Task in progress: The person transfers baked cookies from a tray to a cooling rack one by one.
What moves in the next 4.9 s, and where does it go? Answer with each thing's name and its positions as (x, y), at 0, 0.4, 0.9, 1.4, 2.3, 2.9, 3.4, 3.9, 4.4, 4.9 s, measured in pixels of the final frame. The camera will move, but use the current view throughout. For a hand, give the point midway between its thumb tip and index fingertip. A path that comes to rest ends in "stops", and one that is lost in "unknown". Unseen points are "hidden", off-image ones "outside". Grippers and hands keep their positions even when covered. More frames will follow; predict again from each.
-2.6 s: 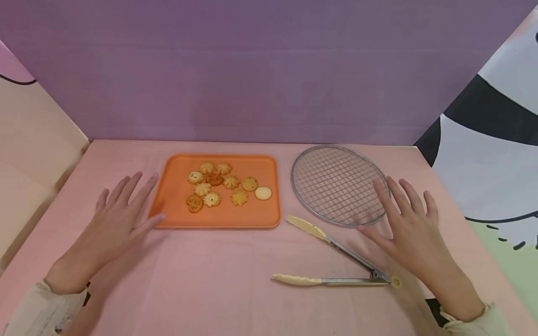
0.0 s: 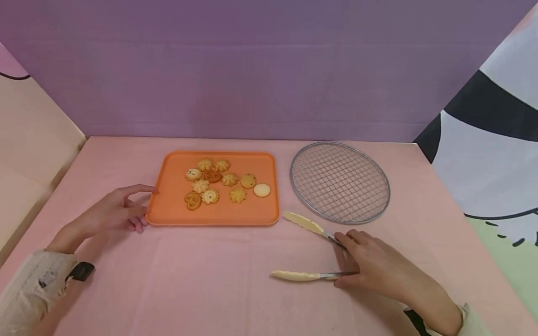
metal tongs with cream tips: (335, 259) (335, 259) (335, 254) (336, 240) (339, 209) (326, 194) (317, 193) (316, 194) (312, 193) (308, 192)
right hand: (343, 255) (344, 256) (341, 250) (347, 238) (348, 211) (332, 194) (323, 194) (320, 195) (315, 192) (311, 193)

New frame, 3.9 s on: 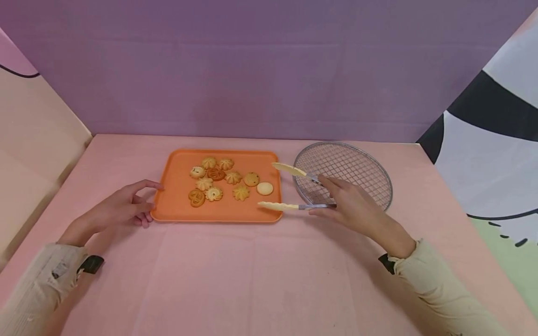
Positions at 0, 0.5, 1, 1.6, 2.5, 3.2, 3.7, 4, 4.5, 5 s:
metal tongs with cream tips: (319, 193) (315, 191) (310, 191) (309, 191) (308, 192) (308, 191) (307, 191) (311, 189) (324, 188) (335, 184)
pale plain round cookie: (265, 189) (265, 189) (265, 189) (265, 189) (266, 186) (263, 188) (263, 189) (265, 186) (275, 179) (286, 174)
right hand: (322, 194) (318, 191) (314, 192) (311, 195) (311, 198) (311, 196) (309, 195) (312, 193) (325, 190) (335, 187)

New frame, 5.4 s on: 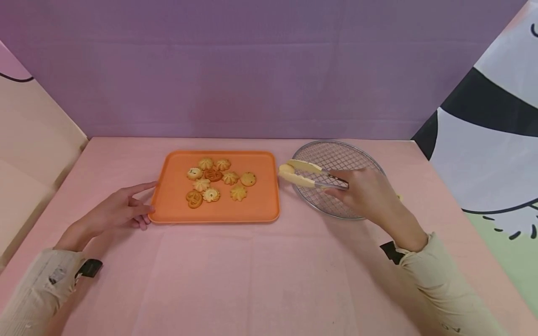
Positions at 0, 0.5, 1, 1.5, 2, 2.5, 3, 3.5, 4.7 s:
metal tongs with cream tips: (335, 182) (343, 177) (350, 171) (351, 167) (351, 167) (352, 167) (351, 168) (339, 174) (302, 177)
pale plain round cookie: (286, 170) (296, 165) (306, 159) stops
right hand: (335, 183) (344, 179) (352, 173) (351, 169) (352, 171) (354, 170) (352, 171) (339, 177) (305, 178)

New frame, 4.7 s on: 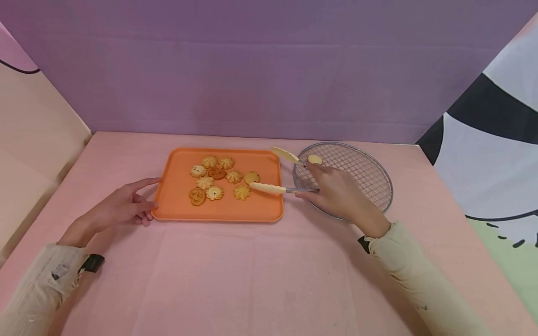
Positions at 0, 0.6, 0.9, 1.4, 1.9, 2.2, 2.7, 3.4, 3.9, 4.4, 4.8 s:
metal tongs with cream tips: (306, 178) (301, 178) (299, 179) (295, 183) (295, 182) (295, 182) (298, 182) (301, 184) (303, 184) (304, 185) (314, 181)
golden round speckled cookie: (251, 177) (251, 177) (251, 177) (251, 177) (254, 174) (254, 174) (255, 175) (261, 178) (263, 178) (263, 178) (272, 174)
right hand: (310, 179) (304, 182) (302, 184) (298, 186) (298, 187) (299, 187) (300, 186) (303, 187) (304, 187) (306, 187) (314, 183)

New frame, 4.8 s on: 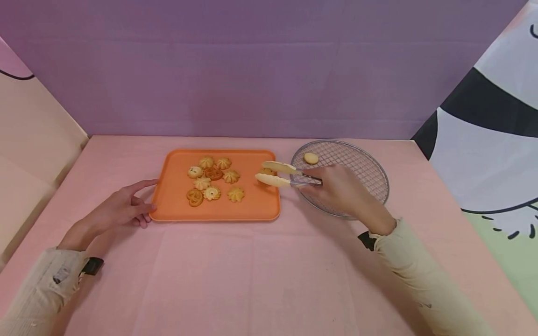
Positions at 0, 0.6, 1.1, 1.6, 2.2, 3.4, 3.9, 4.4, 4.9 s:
metal tongs with cream tips: (310, 179) (336, 175) (353, 169) (366, 167) (366, 167) (366, 168) (361, 169) (343, 174) (323, 181)
golden round speckled cookie: (268, 173) (293, 164) (312, 156) (327, 150) (330, 152) (330, 153) stops
right hand: (310, 181) (336, 177) (353, 173) (366, 168) (369, 168) (369, 169) (361, 171) (344, 176) (325, 184)

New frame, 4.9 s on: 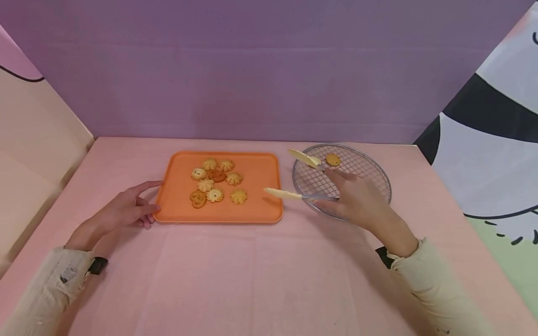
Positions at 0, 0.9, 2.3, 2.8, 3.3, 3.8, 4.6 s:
metal tongs with cream tips: (325, 184) (290, 200) (283, 206) (284, 206) (286, 205) (295, 202) (312, 198)
yellow star-shaped cookie: (239, 197) (239, 197) (239, 197) (240, 192) (241, 192) (247, 186) (264, 181)
right hand: (328, 187) (293, 202) (286, 209) (286, 208) (290, 208) (297, 202) (313, 200)

